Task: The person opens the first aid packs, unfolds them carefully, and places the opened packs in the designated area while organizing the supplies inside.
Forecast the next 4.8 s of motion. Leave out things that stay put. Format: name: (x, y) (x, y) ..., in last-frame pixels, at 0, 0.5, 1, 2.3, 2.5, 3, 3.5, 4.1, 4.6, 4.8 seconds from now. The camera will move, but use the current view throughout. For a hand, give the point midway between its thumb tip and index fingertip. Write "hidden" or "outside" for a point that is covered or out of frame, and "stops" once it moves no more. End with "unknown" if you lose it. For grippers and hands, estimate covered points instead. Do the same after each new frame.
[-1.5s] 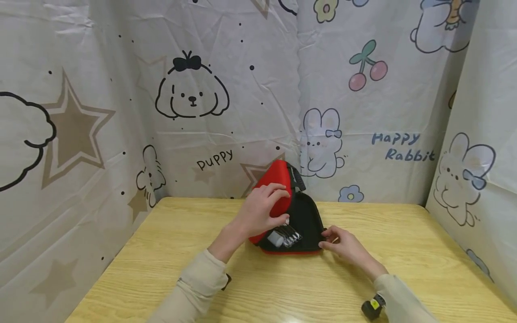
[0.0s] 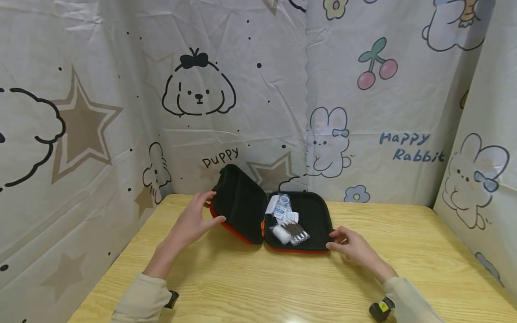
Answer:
small orange-handled scissors: (263, 226) (263, 226) (263, 226) (263, 226) (263, 226) (263, 226) (287, 232) (277, 225) (252, 220) (242, 221)
left hand: (222, 204) (214, 225) (215, 234) (261, 224) (268, 224) (283, 230) (284, 234) (276, 225) (252, 221) (243, 221)
right hand: (326, 239) (334, 240) (340, 242) stops

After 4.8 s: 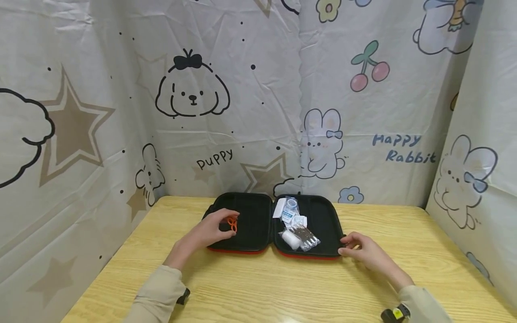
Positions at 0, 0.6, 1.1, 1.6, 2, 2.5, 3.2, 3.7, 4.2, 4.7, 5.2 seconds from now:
small orange-handled scissors: (232, 223) (216, 233) (229, 239) (235, 237) (236, 238) (242, 239) (250, 249) stops
left hand: (238, 222) (220, 229) (226, 232) (230, 229) (232, 226) (239, 220) (250, 226) (251, 227) (243, 220) (261, 222) (281, 229)

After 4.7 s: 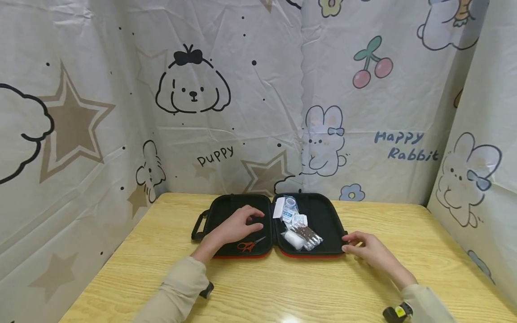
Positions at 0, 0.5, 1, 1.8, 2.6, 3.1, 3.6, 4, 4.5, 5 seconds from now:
wrapped white gauze roll: (294, 240) (294, 240) (295, 239) (286, 231) (245, 222) (226, 221) (218, 225) (214, 223) (225, 229) (229, 229)
left hand: (262, 219) (282, 226) (291, 232) (281, 226) (241, 219) (224, 219) (216, 221) (213, 220) (224, 225) (229, 224)

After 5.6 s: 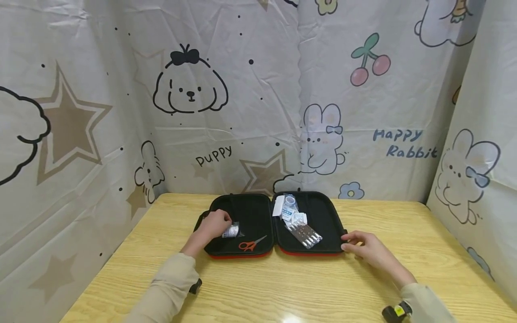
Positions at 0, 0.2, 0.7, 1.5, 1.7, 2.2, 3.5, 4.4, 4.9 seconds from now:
wrapped white gauze roll: (230, 231) (231, 233) (229, 229) (238, 222) (242, 225) (250, 230) stops
left hand: (231, 222) (231, 223) (233, 225) (236, 208) (240, 207) (238, 209) (266, 198) (284, 210) (276, 204)

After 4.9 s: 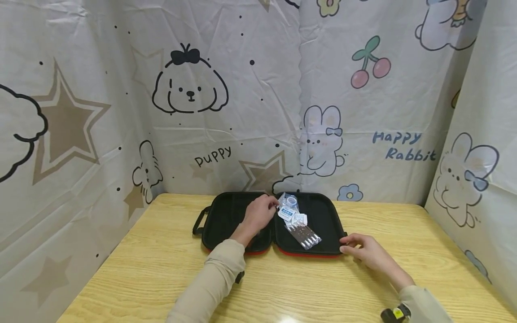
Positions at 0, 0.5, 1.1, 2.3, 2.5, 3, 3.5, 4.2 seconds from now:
white adhesive bandage strip: (280, 201) (277, 205) (254, 201) (220, 210) (214, 212) (222, 216) (238, 219) (246, 223)
left hand: (275, 205) (270, 202) (255, 201) (210, 205) (206, 206) (214, 211) (228, 212) (233, 211)

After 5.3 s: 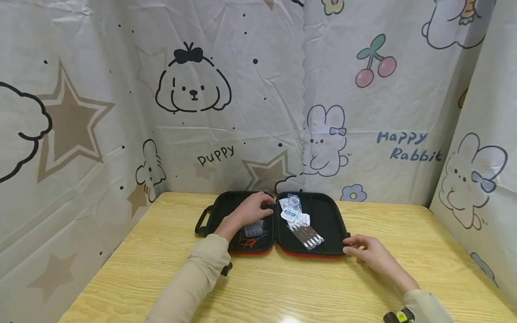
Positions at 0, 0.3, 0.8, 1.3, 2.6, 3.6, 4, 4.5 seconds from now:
pack of brown iodine swabs: (305, 234) (305, 234) (305, 234) (306, 234) (268, 209) (222, 204) (218, 208) (224, 210)
left hand: (273, 206) (286, 211) (295, 220) (298, 226) (261, 206) (215, 202) (211, 206) (219, 206)

